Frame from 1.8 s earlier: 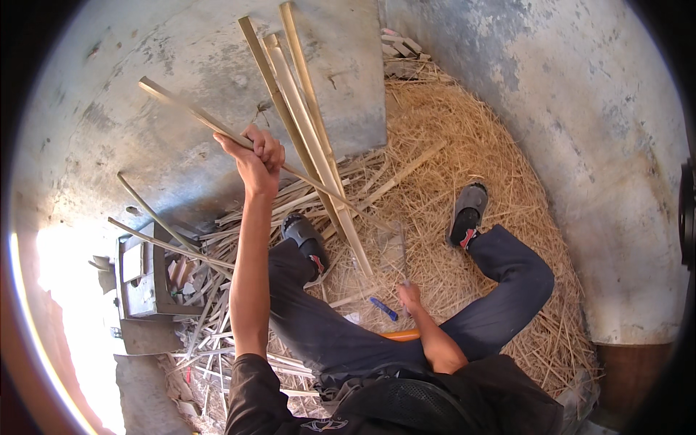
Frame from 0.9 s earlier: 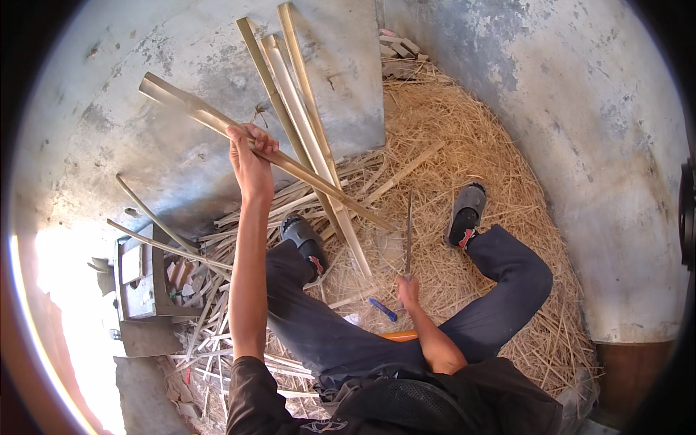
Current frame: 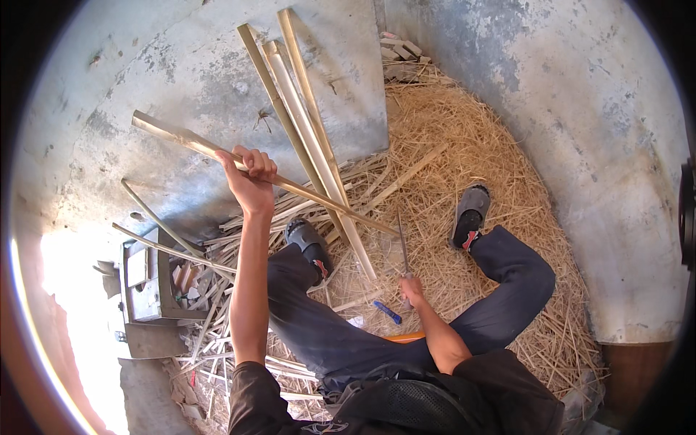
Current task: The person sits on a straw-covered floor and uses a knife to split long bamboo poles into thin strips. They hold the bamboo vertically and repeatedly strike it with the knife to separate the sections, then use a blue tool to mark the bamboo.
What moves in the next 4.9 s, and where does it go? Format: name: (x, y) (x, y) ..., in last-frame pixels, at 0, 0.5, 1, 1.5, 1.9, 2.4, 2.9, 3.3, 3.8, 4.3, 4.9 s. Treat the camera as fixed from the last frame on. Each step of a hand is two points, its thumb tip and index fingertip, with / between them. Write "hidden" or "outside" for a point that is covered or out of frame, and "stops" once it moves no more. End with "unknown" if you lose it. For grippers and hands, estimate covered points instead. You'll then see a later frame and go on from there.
long bamboo strip: (270, 177) (263, 194) (263, 200) (262, 202) (264, 201) (264, 201) (263, 201) (263, 203) (232, 208) (256, 217) (293, 240)
long knife: (403, 250) (404, 245) (408, 251) (406, 255) (414, 258) (407, 253) (412, 249) (411, 254) (431, 233) (468, 191) (484, 142)
left hand: (214, 154)/(247, 167) (203, 177)/(238, 188) (195, 187)/(229, 194) (193, 190)/(228, 197) (195, 186)/(230, 195) (195, 187)/(232, 196) (195, 188)/(231, 196) (195, 188)/(229, 198) (103, 197)/(130, 200) (103, 275)/(118, 275) (123, 305)/(138, 305)
right hand: (402, 279)/(402, 283) (400, 277)/(403, 281) (402, 283)/(401, 286) (402, 281)/(403, 286) (408, 280)/(407, 285) (405, 278)/(406, 281) (409, 279)/(408, 284) (406, 277)/(406, 283) (425, 263)/(432, 268) (479, 241)/(484, 254) (450, 189)/(452, 185)

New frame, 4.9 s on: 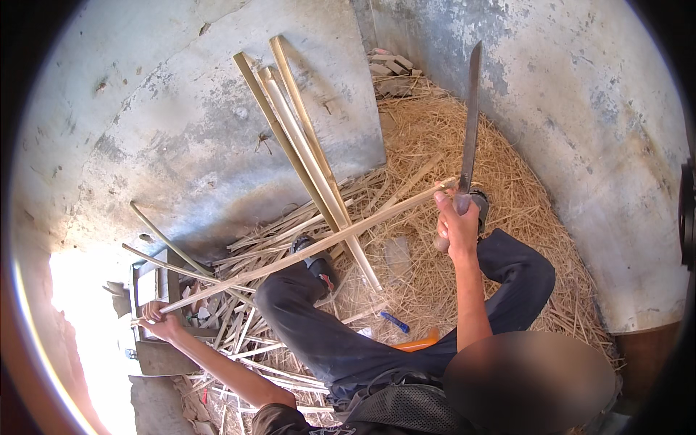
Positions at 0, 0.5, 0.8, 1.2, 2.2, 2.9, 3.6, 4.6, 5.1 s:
long bamboo strip: (298, 256) (277, 263) (238, 261) (264, 225) (255, 227) (256, 226) (253, 228) stops
long knife: (469, 147) (450, 166) (445, 202) (421, 231) (399, 257) (403, 268) (401, 261) (402, 265) (406, 271)
left hand: (135, 320)/(149, 320) (117, 319)/(128, 321) (124, 278)/(147, 277) (198, 210)/(226, 215) (204, 221)/(236, 226) stops
right hand: (439, 195)/(443, 192) (442, 198)/(438, 213) (432, 224)/(431, 240) (411, 258)/(413, 269) (400, 283)/(404, 290) (400, 292)/(402, 297) (401, 285)/(403, 292) (403, 296)/(404, 300) (408, 299)/(411, 302)

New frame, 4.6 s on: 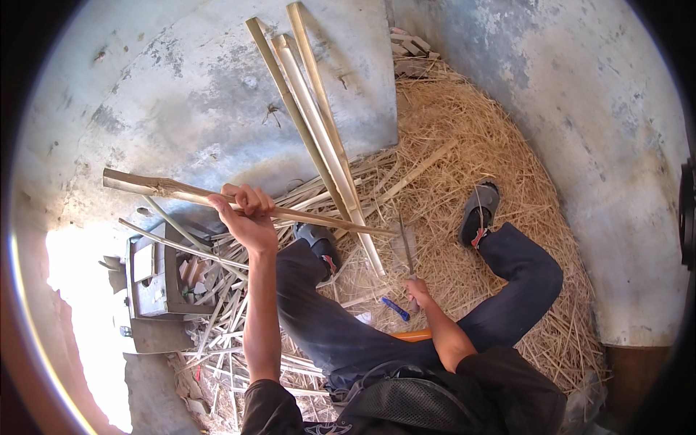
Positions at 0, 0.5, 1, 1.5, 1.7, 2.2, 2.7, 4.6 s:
long bamboo strip: (258, 209) (256, 210) (209, 217) (225, 221) (245, 217) (279, 216) (270, 220) (323, 168)
long knife: (407, 250) (410, 256) (415, 253) (436, 208) (462, 192) (505, 194) (502, 190) (481, 183)
left hand: (204, 199)/(239, 205) (205, 201)/(240, 206) (105, 215)/(140, 216) (82, 232)/(106, 229) (86, 236)/(105, 235) (106, 237)/(121, 236) (102, 237)/(118, 235) (317, 131)/(340, 172)
right hand: (405, 283)/(406, 286) (410, 285)/(412, 289) (417, 279)/(419, 282) (420, 233)/(415, 238) (438, 212)/(430, 214) (474, 203)/(467, 203) (466, 204)/(464, 205) (459, 210)/(455, 211)

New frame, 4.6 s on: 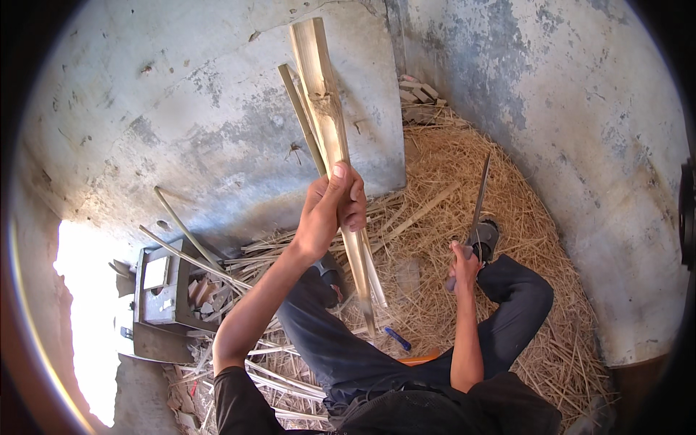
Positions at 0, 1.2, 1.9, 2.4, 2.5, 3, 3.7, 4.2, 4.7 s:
long bamboo strip: (340, 190) (445, 220) (521, 145) (490, 156) (474, 161) (273, 226) (295, 202) (306, 194) (297, 202)
long knife: (476, 217) (489, 98) (642, 70) (659, 97) (641, 110) (503, 190) (442, 263) (419, 272) (412, 273)
left hand: (338, 162)/(353, 195) (435, 227)/(448, 229) (444, 313)/(452, 294) (383, 227)/(397, 174) (350, 221)/(357, 169) (152, 265)/(184, 254) (341, 208)/(348, 227) (349, 204)/(360, 215) (331, 201)/(341, 215)
right hand: (457, 242)/(454, 244) (470, 162)/(446, 164) unknown

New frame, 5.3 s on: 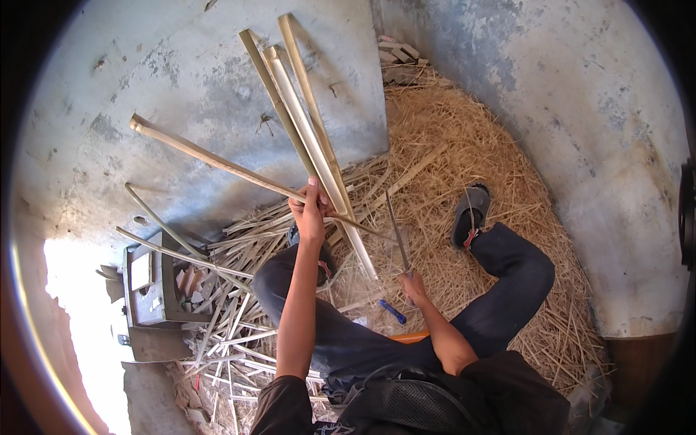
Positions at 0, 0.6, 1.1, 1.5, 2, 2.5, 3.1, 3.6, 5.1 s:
long bamboo strip: (266, 184) (260, 203) (261, 202) (259, 204) (263, 201) (261, 206) (271, 177) (260, 195) (259, 214)
long knife: (399, 241) (411, 266) (406, 259) (405, 254) (410, 252) (400, 240) (405, 253) (405, 254) (412, 249)
left hand: (309, 178)/(320, 203) (277, 187)/(296, 203) (277, 187)/(296, 204) (278, 187)/(297, 205) (298, 196)/(305, 201) (309, 201)/(315, 216) (362, 205)/(360, 219) (358, 215)/(354, 228) (336, 218)/(334, 233)
right hand: (401, 278)/(405, 285) (409, 291)/(410, 295) (407, 287)/(409, 291) (408, 288)/(410, 291) (409, 285)/(409, 288) (397, 279)/(398, 286) (400, 282)/(399, 287) (400, 280)/(401, 286) (408, 282)/(409, 285)

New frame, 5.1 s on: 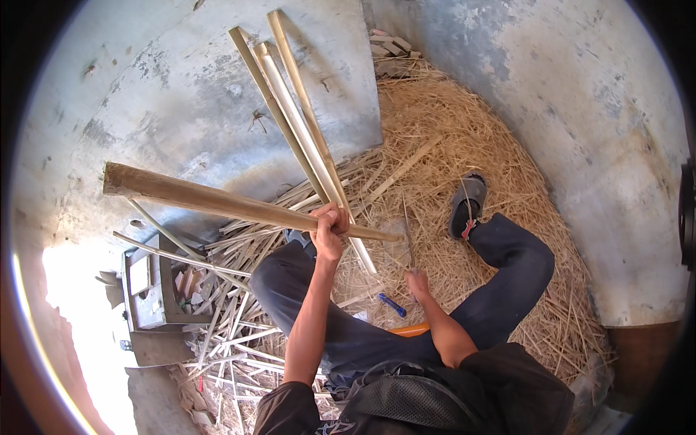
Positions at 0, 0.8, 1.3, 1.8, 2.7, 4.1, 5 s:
long bamboo strip: (254, 211) (254, 212) (252, 213) (253, 208) (254, 201) (249, 215) (224, 250)
long knife: (410, 241) (415, 251) (406, 243) (408, 243) (403, 240) (410, 227) (389, 237)
left hand: (332, 213)/(331, 228) (357, 230)/(337, 235) (370, 240)/(345, 238) (373, 235)/(346, 236) (360, 211)/(345, 231) (382, 245)/(349, 238) (258, 262)/(256, 264)
right hand: (407, 275)/(408, 278) (408, 277)/(410, 281) (405, 272)/(408, 275) (405, 275)/(407, 278) (401, 273)/(405, 277) (405, 268)/(406, 271) (396, 263)/(399, 263)

